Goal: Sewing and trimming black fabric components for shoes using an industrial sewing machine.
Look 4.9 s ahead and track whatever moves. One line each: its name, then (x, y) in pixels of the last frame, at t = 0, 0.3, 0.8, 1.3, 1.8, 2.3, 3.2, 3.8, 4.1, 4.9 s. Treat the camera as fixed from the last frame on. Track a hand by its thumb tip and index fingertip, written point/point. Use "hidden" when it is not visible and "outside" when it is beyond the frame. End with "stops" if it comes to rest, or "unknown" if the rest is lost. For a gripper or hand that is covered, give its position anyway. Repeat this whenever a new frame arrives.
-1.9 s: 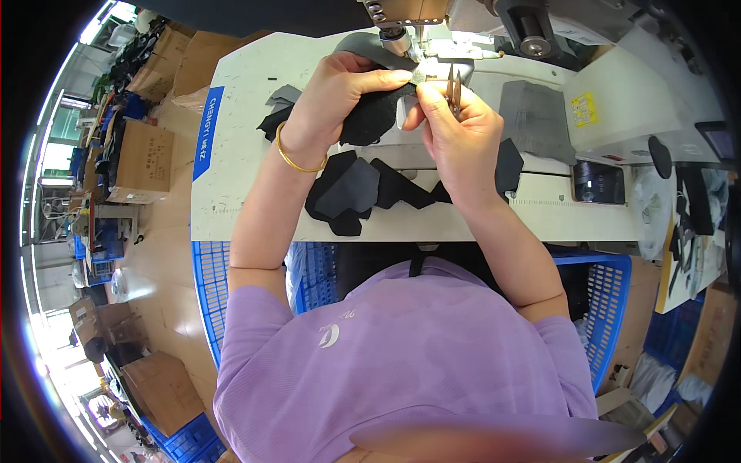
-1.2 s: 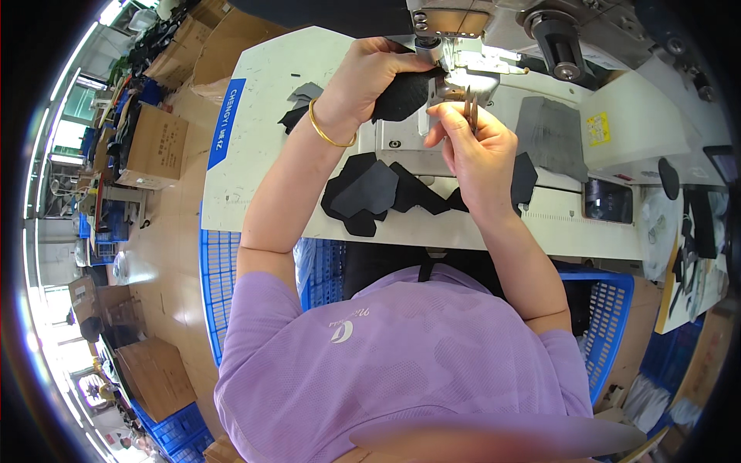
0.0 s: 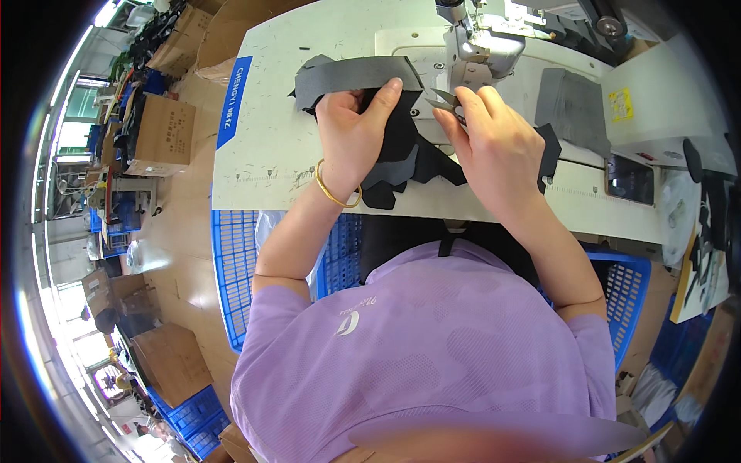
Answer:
metal thread snips: (446, 102) (433, 101) (457, 149) (440, 172) (447, 184) (440, 166) (425, 131) (442, 125) (484, 135) (498, 141)
black fabric piece with gray strip: (376, 93) (363, 92) (333, 87) (327, 86) stops
black fabric panel: (394, 169) (394, 169) (394, 169) (401, 154) (398, 151) (396, 152) (358, 108) (374, 104) (437, 173) (453, 162)
left hand: (399, 81)/(395, 87) (381, 79)/(375, 81) (331, 89)/(320, 83) (409, 177)/(400, 150) (393, 171)/(397, 159) (383, 151)/(386, 146) (339, 117)/(341, 116) (353, 122)/(348, 111) (443, 156)/(437, 149) (445, 134)/(447, 130)
right hand: (442, 115)/(466, 108) (429, 113)/(455, 113) (450, 152)/(464, 148) (441, 178)/(439, 164) (449, 184)/(440, 166) (421, 192)/(409, 182) (411, 135)/(417, 101) (417, 129)/(420, 112) (465, 142)/(454, 139) (596, 62)/(594, 52)

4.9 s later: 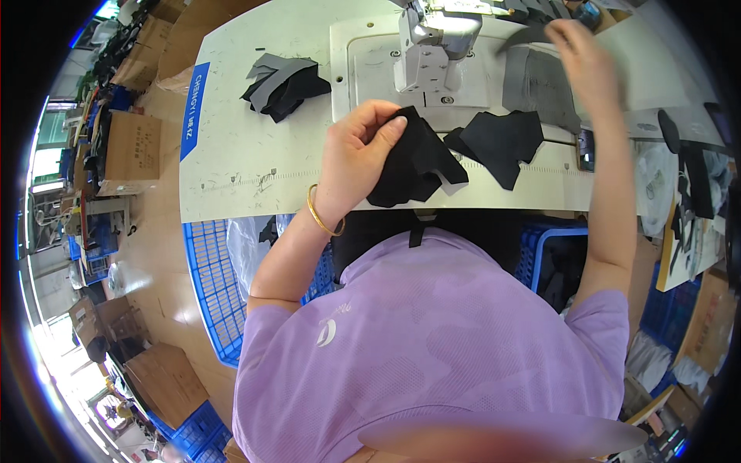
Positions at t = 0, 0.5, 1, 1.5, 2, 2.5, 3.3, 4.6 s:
metal thread snips: (457, 124) (468, 128) (467, 119) (466, 116) (480, 115) (471, 132) (471, 88) (477, 41)
black fabric panel: (411, 150) (426, 168) (423, 176) (415, 169) (416, 168) (413, 167) (399, 125) (377, 73)
gray fabric strip: (527, 38) (389, 125) (385, 124) (371, 123) (369, 120) (366, 116) (356, 63) (363, 9)
left hand: (402, 123)/(403, 118) (415, 124)/(419, 106) (433, 138)/(429, 116) (418, 117)/(420, 120) (414, 113)/(415, 112) (411, 106)/(415, 108) (404, 59)/(407, 77) (408, 31)/(412, 35)
right hand: (557, 37)/(554, 27) (442, 127)/(445, 124) (441, 128)/(450, 127) (434, 121)/(443, 126) (441, 121)/(446, 127) (441, 132)/(438, 132) (436, 90)/(432, 93) (447, 43)/(434, 62)

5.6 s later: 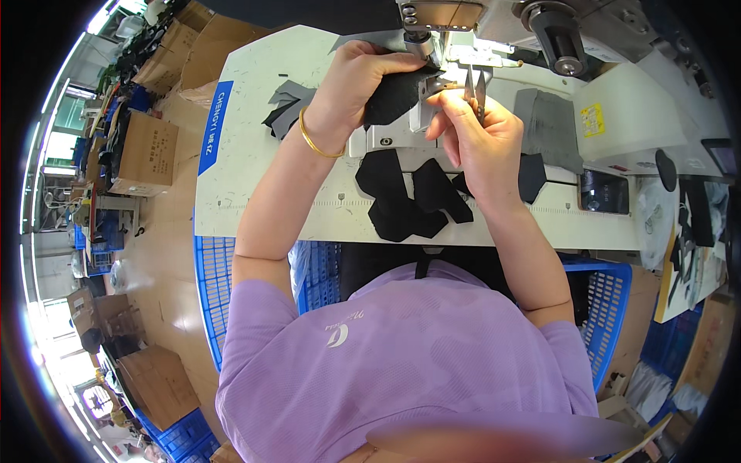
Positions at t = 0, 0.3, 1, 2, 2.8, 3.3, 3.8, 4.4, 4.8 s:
metal thread snips: (476, 95) (466, 99) (455, 112) (395, 133) (429, 178) (447, 174) (527, 89) (515, 116) (496, 155)
black fabric panel: (396, 95) (393, 89) (396, 89) (362, 163) (301, 138) stops
gray fabric strip: (373, 41) (376, 35) (371, 35) (325, 122) (306, 109) stops
black fabric panel: (381, 175) (381, 175) (381, 175) (381, 175) (362, 158) (406, 175) (411, 183) (407, 184) (424, 160)
gray fabric strip: hidden hidden hidden hidden hidden hidden hidden (529, 111) (391, 206)
left hand: (416, 57)/(423, 55) (412, 54)/(418, 49) (412, 49)/(419, 46) (359, 126)/(354, 129) (365, 153)/(350, 149) (405, 168)/(390, 130) (404, 148)/(400, 147) (402, 150)/(400, 149) (416, 146)/(417, 137)
right hand: (450, 96)/(433, 108) (440, 101)/(426, 112) (435, 122)/(423, 134) (394, 144)/(414, 141) (425, 182)/(434, 176) (429, 173)/(427, 163) (528, 95)/(523, 80) (547, 97)/(537, 82) (461, 171)/(461, 166)

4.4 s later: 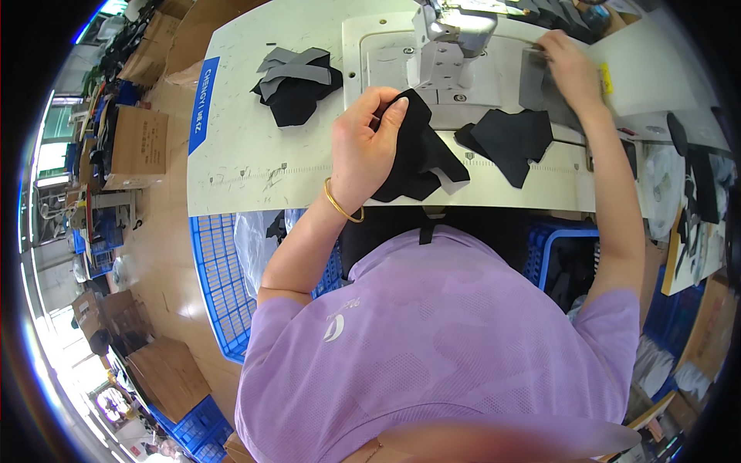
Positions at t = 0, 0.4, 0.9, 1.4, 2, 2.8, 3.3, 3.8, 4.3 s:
metal thread snips: (523, 70) (509, 104) (479, 102) (478, 104) (491, 123) (487, 126) (492, 120) (487, 106) (488, 66)
black fabric panel: (411, 139) (428, 112) (437, 157) (437, 156) (438, 153) (437, 155) (437, 152) (427, 140) (405, 90)
gray fabric strip: (535, 69) (395, 161) (381, 125) (375, 127) (377, 120) (379, 120) (377, 114) (368, 95) (368, 29)
left hand: (403, 104)/(401, 104) (419, 100)/(419, 90) (429, 120)/(430, 105) (423, 101)/(427, 102) (419, 94)/(425, 93) (417, 94)/(428, 97) (417, 91)/(427, 86) (413, 72)/(413, 65) (417, 30)/(416, 44)
right hand: (554, 57)/(542, 41) (471, 119)/(471, 116) (444, 101)/(454, 109) (443, 104)/(455, 110) (454, 114)/(458, 117) (450, 115)/(457, 116) (453, 110)/(457, 114) (447, 94)/(452, 99) (450, 59)/(444, 75)

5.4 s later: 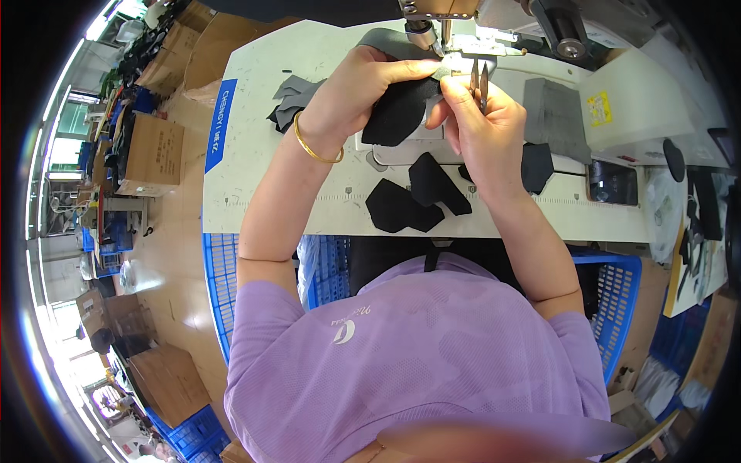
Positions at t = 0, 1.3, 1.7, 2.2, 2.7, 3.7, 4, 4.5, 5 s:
metal thread snips: (479, 87) (461, 98) (456, 109) (444, 125) (413, 132) (435, 188) (443, 154) (544, 84) (543, 79)
black fabric panel: (399, 111) (399, 85) (398, 87) (394, 82) (374, 152) (323, 132) stops
gray fabric strip: (396, 44) (368, 29) (367, 28) (358, 28) (330, 121) (305, 116) stops
black fabric panel: (401, 208) (401, 208) (401, 208) (401, 208) (401, 208) (384, 197) (376, 170) (415, 180) (419, 175)
left hand: (429, 67)/(434, 66) (423, 44)/(424, 29) (422, 44)/(424, 29) (396, 32)/(403, 37) (374, 115)/(369, 116) (381, 191)/(358, 186) (363, 166)/(362, 164) (421, 153)/(416, 154) (422, 150)/(418, 149)
right hand: (450, 81)/(440, 114) (434, 103)/(422, 115) (430, 113)/(419, 124) (430, 131)/(419, 143) (410, 142)/(425, 132) (431, 195)/(436, 185) (424, 158)/(427, 157) (542, 85)/(544, 75) (538, 78)/(537, 66)

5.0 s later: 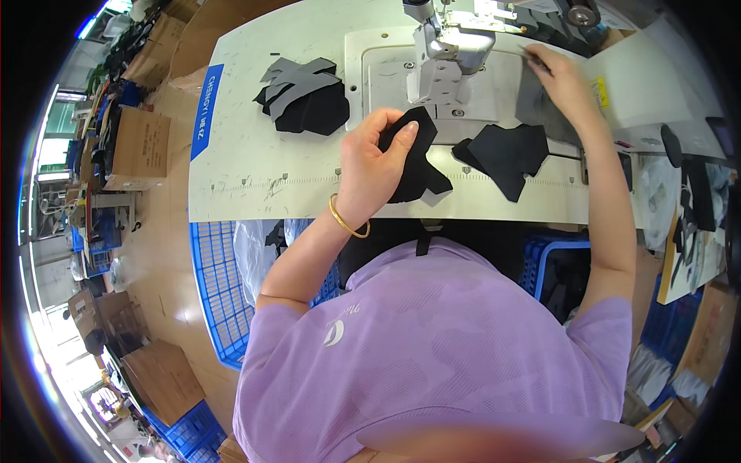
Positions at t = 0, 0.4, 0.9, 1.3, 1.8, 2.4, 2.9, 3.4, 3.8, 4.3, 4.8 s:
metal thread snips: (537, 61) (511, 98) (479, 126) (490, 130) (486, 136) (493, 89) (491, 69) (480, 60) (475, 57) (471, 64) (463, 71)
black fabric panel: (413, 150) (421, 160) (428, 175) (424, 164) (424, 162) (411, 109) (407, 74) (398, 75) (391, 75) (392, 58) (390, 50)
gray fabric strip: (530, 87) (418, 154) (387, 143) (372, 134) (373, 125) (370, 58) (371, 26) (369, 19) (386, 16) (374, 7) (373, 3)
left hand: (414, 128)/(410, 128) (426, 118)/(424, 114) (428, 133)/(426, 117) (416, 115)/(420, 114) (414, 112)/(423, 118) (417, 57)/(418, 68) (418, 36)/(424, 40) (417, 33)/(423, 38) (414, 40)/(422, 42) (416, 27)/(420, 23) (415, 18)/(419, 15)
right hand: (532, 61)/(531, 49) (474, 103)/(464, 105) (439, 114)/(446, 120) (444, 125)/(449, 128) (454, 125)/(447, 124) (453, 80)/(448, 87) (451, 59)/(442, 69) (448, 56)/(436, 77) (444, 56)/(433, 85) (440, 67)/(424, 74) (432, 71)/(417, 84)

